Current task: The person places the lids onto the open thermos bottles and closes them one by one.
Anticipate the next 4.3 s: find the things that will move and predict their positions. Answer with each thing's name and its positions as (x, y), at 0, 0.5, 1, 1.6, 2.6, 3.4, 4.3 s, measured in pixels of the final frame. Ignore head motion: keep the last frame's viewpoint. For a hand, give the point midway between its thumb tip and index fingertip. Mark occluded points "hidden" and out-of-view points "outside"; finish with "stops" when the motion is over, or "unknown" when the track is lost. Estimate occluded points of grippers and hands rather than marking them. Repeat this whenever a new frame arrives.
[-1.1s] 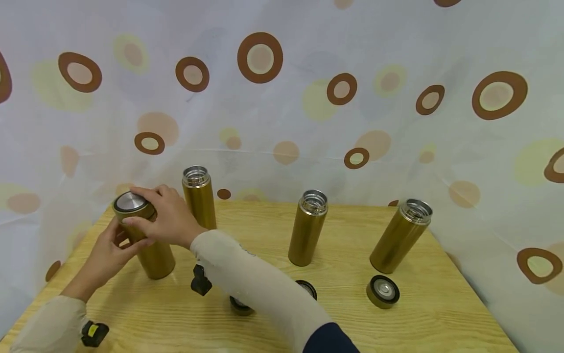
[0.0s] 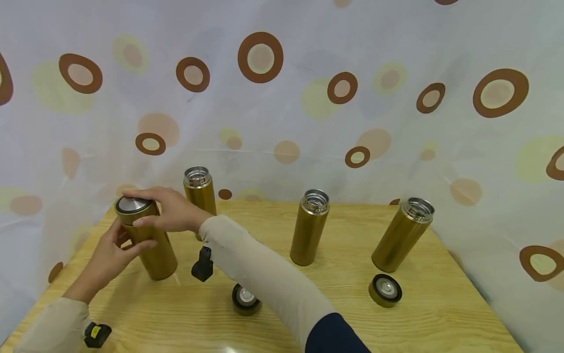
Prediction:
left hand: (160, 222) (158, 223) (154, 224) (155, 223) (154, 184) (208, 185) (216, 194)
right hand: (140, 207) (139, 207) (139, 203) (138, 204) (286, 206) (300, 269) (257, 287)

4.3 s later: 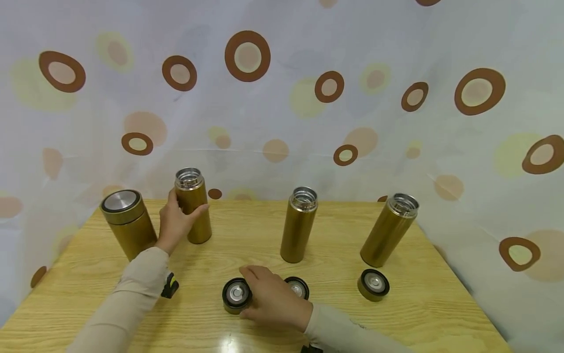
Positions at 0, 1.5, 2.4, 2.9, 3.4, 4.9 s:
gold thermos lid with silver top: (236, 295) (234, 201) (201, 161) (183, 164) (182, 173) (183, 175)
right hand: (247, 285) (238, 200) (207, 159) (192, 163) (189, 173) (188, 174)

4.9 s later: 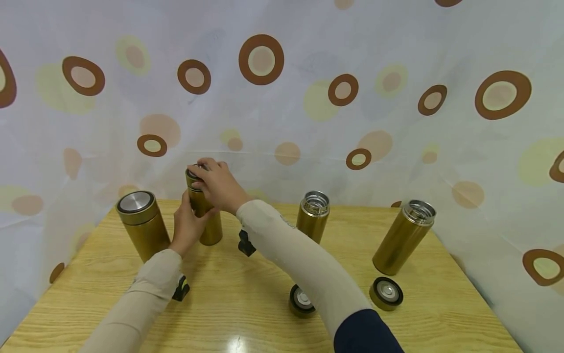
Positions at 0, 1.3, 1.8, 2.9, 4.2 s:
right hand: (201, 175) (213, 171) (212, 172) (213, 170) (205, 173)

